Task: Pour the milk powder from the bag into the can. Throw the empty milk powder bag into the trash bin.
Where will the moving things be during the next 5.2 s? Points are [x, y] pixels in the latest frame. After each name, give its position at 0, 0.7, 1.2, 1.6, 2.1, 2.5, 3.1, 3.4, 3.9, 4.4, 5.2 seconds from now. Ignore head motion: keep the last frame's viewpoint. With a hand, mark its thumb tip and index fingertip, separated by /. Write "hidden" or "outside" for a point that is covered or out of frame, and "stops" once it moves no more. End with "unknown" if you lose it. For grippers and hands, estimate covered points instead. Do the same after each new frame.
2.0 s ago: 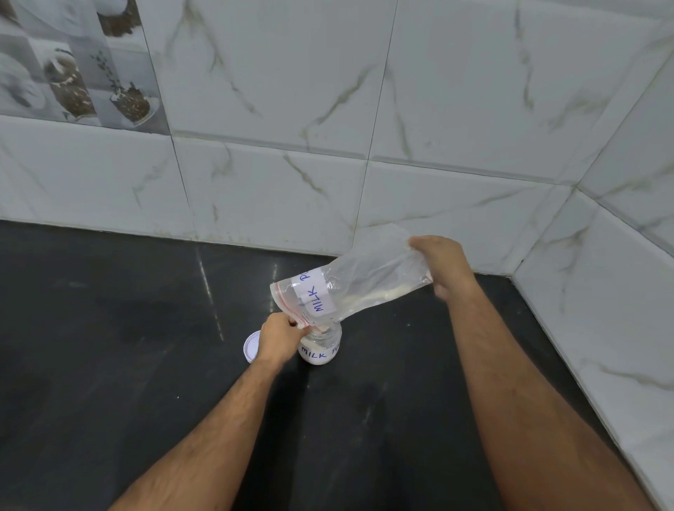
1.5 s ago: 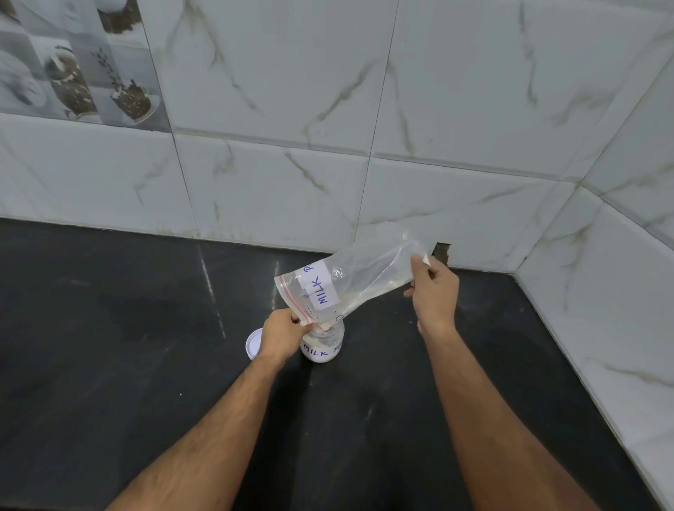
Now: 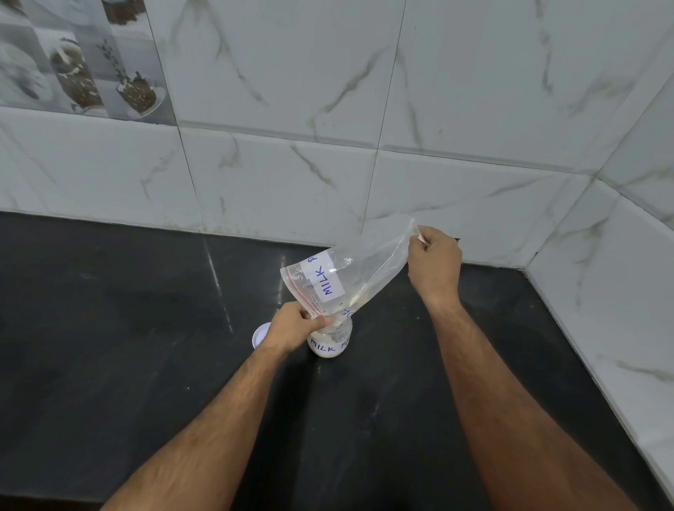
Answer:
clear milk powder zip bag: [351, 270] [339, 264] [332, 263] [330, 264] [330, 263] [335, 263] [358, 268] [365, 280] [373, 270] [395, 287] [424, 271]
left hand: [339, 320]/[323, 316] [333, 312]/[316, 320] [327, 313]/[321, 308] [328, 310]/[325, 299] [328, 312]/[324, 302] [328, 314]/[320, 307] [325, 307]/[317, 311] [330, 293]/[309, 294] [356, 273]/[340, 275] [370, 223]/[364, 254] [376, 217]/[383, 224]
right hand: [420, 241]/[421, 255] [399, 215]/[390, 209] [384, 212]/[376, 213] [377, 211]/[368, 214] [377, 210]/[368, 212] [385, 213]/[376, 216] [427, 246]/[421, 244] [437, 284]/[445, 274] [384, 279]/[391, 266] [431, 259]/[430, 267] [490, 245]/[492, 247]

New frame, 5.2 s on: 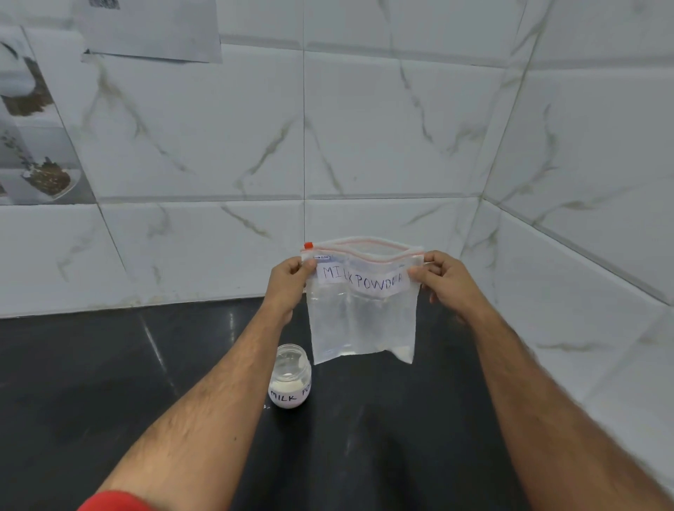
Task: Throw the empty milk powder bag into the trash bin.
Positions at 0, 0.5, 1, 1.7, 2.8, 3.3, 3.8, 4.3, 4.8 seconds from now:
clear milk powder zip bag: [363, 301] [366, 306] [373, 327] [393, 331] [513, 446] outside outside outside outside
left hand: [312, 261]/[319, 267] [311, 266]/[320, 270] [329, 268]/[342, 270] [353, 324]/[356, 307] [459, 412]/[469, 419] outside outside outside outside
right hand: [411, 268]/[413, 269] [426, 260]/[421, 269] [422, 259]/[411, 267] [434, 303]/[428, 293] [593, 425]/[593, 423] outside outside outside outside

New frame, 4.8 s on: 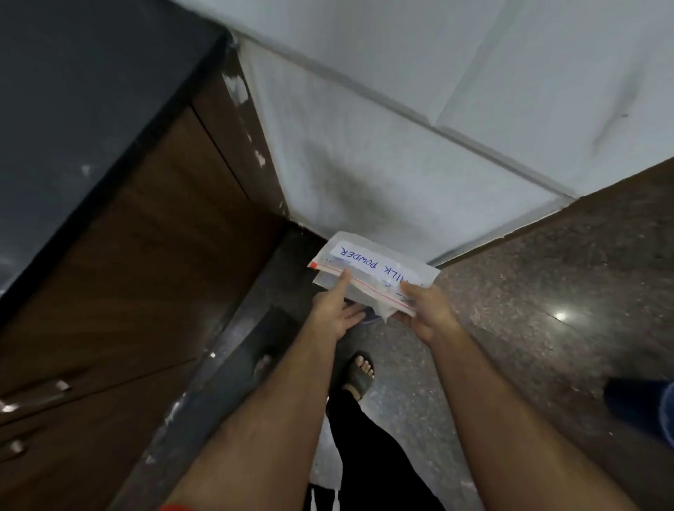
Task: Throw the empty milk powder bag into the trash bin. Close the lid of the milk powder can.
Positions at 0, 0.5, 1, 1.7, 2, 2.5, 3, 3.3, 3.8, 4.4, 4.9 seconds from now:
clear milk powder zip bag: [372, 274] [366, 302] [361, 290] [361, 294] [361, 294] hidden hidden hidden hidden hidden hidden
left hand: [356, 271]/[353, 283] [360, 307]/[353, 296] [359, 296]/[347, 284] [339, 282]/[327, 262] [274, 250]/[248, 216] outside outside outside outside outside outside
right hand: [398, 288]/[397, 279] [389, 298]/[390, 301] [373, 297]/[375, 293] [355, 273]/[364, 265] [288, 237]/[303, 206] outside outside outside outside outside outside

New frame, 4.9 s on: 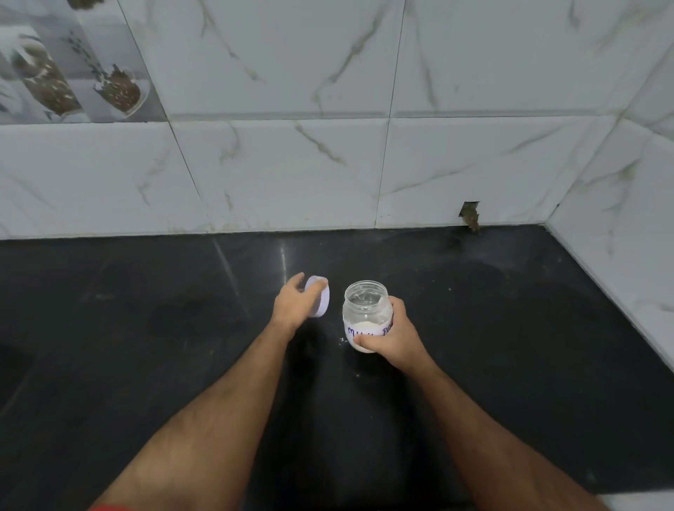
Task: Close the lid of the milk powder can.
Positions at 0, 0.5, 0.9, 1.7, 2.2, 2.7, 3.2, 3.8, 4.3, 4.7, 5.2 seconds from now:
small labeled clear jar: [368, 316] [355, 318] [354, 312] [348, 311] [346, 313] [357, 306] [355, 313] [350, 308] [361, 318] [385, 320] [412, 296]
round white jar lid: [317, 296] [336, 268] [347, 279] [340, 279] [338, 279] [351, 275] [350, 275] [347, 271] [355, 285] [387, 289] [416, 272]
left hand: [326, 278]/[305, 276] [336, 259]/[326, 261] [353, 283]/[335, 263] [359, 265]/[350, 281] [355, 269]/[352, 285] [349, 262]/[340, 262] [372, 272]/[359, 262] [363, 257]/[353, 250] [339, 293]/[350, 304] [373, 296]/[375, 300] [413, 283]/[403, 278]
right hand: [356, 341]/[376, 303] [344, 343]/[357, 306] [342, 333]/[360, 293] [331, 340]/[352, 294] [339, 336]/[340, 309] [342, 331]/[364, 290] [345, 332]/[353, 302] [337, 329]/[346, 297] [346, 335]/[371, 298] [397, 339]/[394, 311] [427, 315]/[424, 280]

